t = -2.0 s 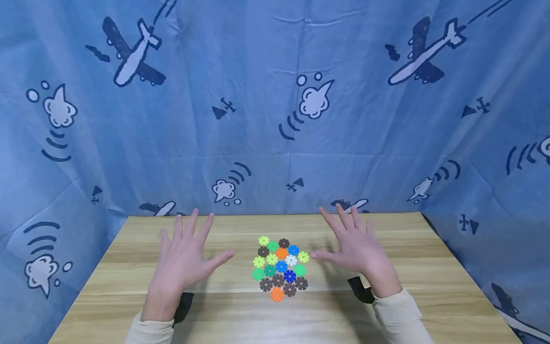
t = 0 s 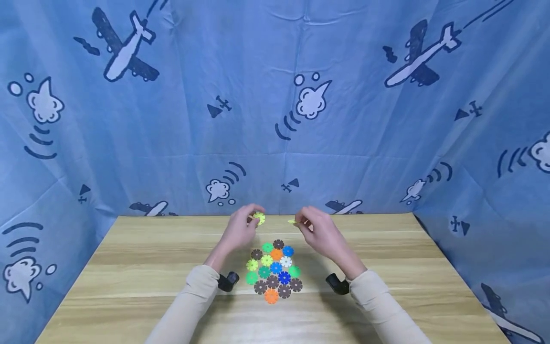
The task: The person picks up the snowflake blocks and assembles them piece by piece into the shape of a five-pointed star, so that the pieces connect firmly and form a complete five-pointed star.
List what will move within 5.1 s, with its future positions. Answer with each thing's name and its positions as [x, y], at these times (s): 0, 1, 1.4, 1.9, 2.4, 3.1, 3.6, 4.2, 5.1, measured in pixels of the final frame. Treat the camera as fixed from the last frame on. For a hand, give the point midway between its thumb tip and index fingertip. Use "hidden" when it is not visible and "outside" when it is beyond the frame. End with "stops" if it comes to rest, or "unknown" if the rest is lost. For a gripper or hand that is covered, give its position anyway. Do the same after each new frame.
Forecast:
yellow-green snowflake block: [259, 219] [273, 222] [271, 226] [272, 224] [267, 217] [254, 213] [254, 213] [258, 217] [267, 222]
yellow-green snowflake block: [293, 222] [282, 221] [278, 225] [278, 223] [274, 220] [265, 214] [265, 215] [269, 218] [278, 226]
light blue snowflake block: [288, 251] [288, 251] [288, 251] [288, 251] [288, 251] [288, 251] [285, 249] [289, 223] [278, 215]
left hand: [272, 216] [282, 221] [277, 225] [279, 223] [278, 215] [264, 210] [265, 212] [269, 215] [279, 219]
right hand: [305, 224] [296, 222] [293, 225] [293, 224] [288, 221] [298, 245] [298, 248] [300, 225] [292, 216]

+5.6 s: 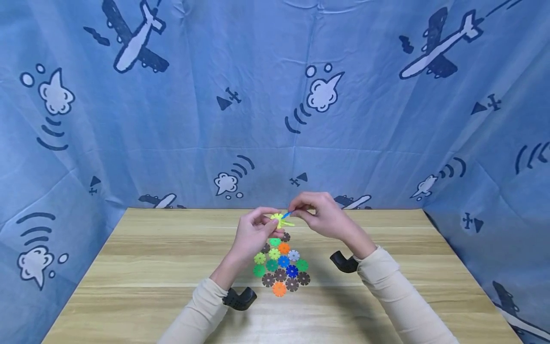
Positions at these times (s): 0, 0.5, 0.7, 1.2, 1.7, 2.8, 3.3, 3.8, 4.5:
yellow-green snowflake block: [277, 220] [273, 223] [273, 223] [281, 225] [296, 224] [397, 231] stops
yellow-green snowflake block: [287, 225] [283, 228] [282, 225] [290, 230] [304, 228] [401, 235] stops
light blue snowflake block: [286, 215] [281, 219] [280, 218] [289, 220] [307, 222] [407, 234] stops
brown snowflake block: [265, 248] [265, 248] [265, 248] [265, 248] [265, 248] [265, 248] [266, 247] [261, 238] [256, 217]
left hand: [289, 217] [284, 221] [283, 219] [290, 222] [298, 220] [276, 243] [276, 247] [271, 240] [265, 217]
right hand: [299, 214] [294, 217] [293, 219] [300, 227] [315, 227] [413, 238] [413, 238] [399, 199] [306, 203]

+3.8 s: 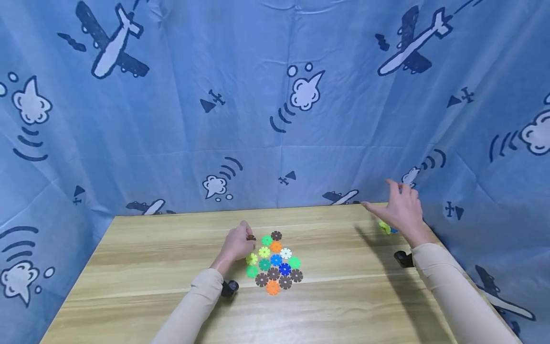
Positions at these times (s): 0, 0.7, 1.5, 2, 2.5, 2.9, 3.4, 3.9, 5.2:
brown snowflake block: [251, 238] [244, 217] [245, 215] [248, 218] [254, 220] [253, 218] [257, 222] [258, 224] [260, 234]
green snowflake block: [267, 241] [267, 241] [267, 241] [264, 240] [264, 234] [270, 206] [267, 216] [268, 219] [267, 231]
left hand: [262, 240] [254, 217] [257, 211] [260, 213] [264, 218] [264, 216] [268, 218] [269, 219] [266, 233]
right hand: [384, 192] [294, 201] [275, 237] [274, 240] [274, 230] [281, 207] [280, 215] [281, 218] [280, 227]

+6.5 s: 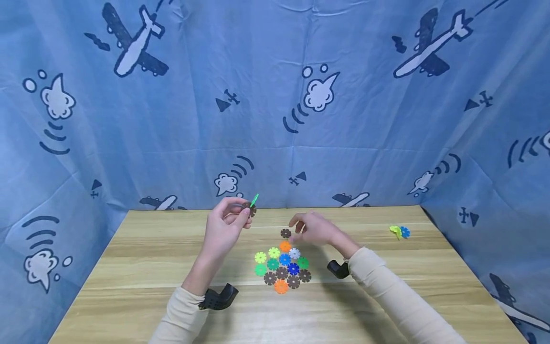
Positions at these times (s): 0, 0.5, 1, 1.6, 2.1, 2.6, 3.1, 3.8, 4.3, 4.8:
brown snowflake block: [250, 210] [252, 212] [257, 211] [265, 213] [268, 216] [268, 217] [269, 220] [268, 230] [266, 224] [298, 207]
green snowflake block: [254, 201] [253, 201] [258, 201] [267, 202] [271, 205] [272, 207] [274, 210] [270, 223] [272, 216] [305, 199]
white snowflake block: [295, 253] [294, 252] [297, 247] [287, 209] [279, 212] [280, 214] [279, 218] [274, 230] [275, 225] [307, 206]
left hand: [258, 208] [259, 212] [263, 212] [272, 213] [275, 215] [275, 218] [276, 221] [275, 231] [273, 221] [272, 222]
right hand: [298, 234] [301, 252] [305, 247] [297, 212] [291, 213] [291, 216] [290, 219] [285, 230] [286, 225] [318, 208]

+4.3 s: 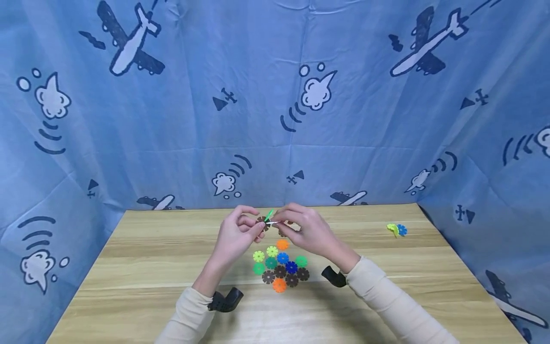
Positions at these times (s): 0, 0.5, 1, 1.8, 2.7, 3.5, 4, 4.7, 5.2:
brown snowflake block: [264, 223] [296, 205] [360, 209] [384, 234] stops
green snowflake block: [270, 215] [303, 198] [367, 207] [391, 233] stops
white snowflake block: [272, 224] [304, 205] [368, 212] [392, 237] stops
yellow-green snowflake block: [259, 256] [259, 256] [259, 256] [257, 255] [257, 237] [255, 221] [260, 221] stops
orange snowflake block: [283, 245] [283, 245] [283, 245] [283, 245] [283, 245] [283, 245] [282, 246] [281, 203] [275, 215]
left hand: [271, 220] [270, 221] [266, 245] [265, 258] [268, 238] [267, 223] [272, 226] [276, 229] [276, 229]
right hand: [284, 224] [316, 206] [378, 213] [401, 237] [331, 213] [290, 237] [292, 248] [290, 206] [287, 214]

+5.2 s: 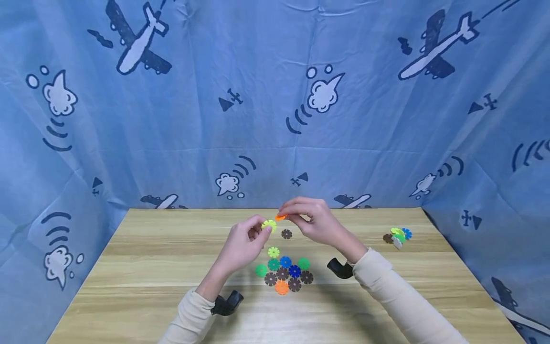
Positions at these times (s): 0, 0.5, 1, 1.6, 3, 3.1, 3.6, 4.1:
yellow-green snowflake block: [269, 226] [269, 229] [271, 231] [268, 238] [250, 225] [245, 222] stops
orange snowflake block: [281, 218] [278, 221] [280, 222] [274, 233] [250, 214] [243, 211] stops
left hand: [281, 232] [282, 233] [283, 236] [279, 244] [262, 231] [258, 228] stops
right hand: [292, 216] [289, 220] [288, 221] [287, 231] [281, 214] [281, 215] [280, 247] [280, 253]

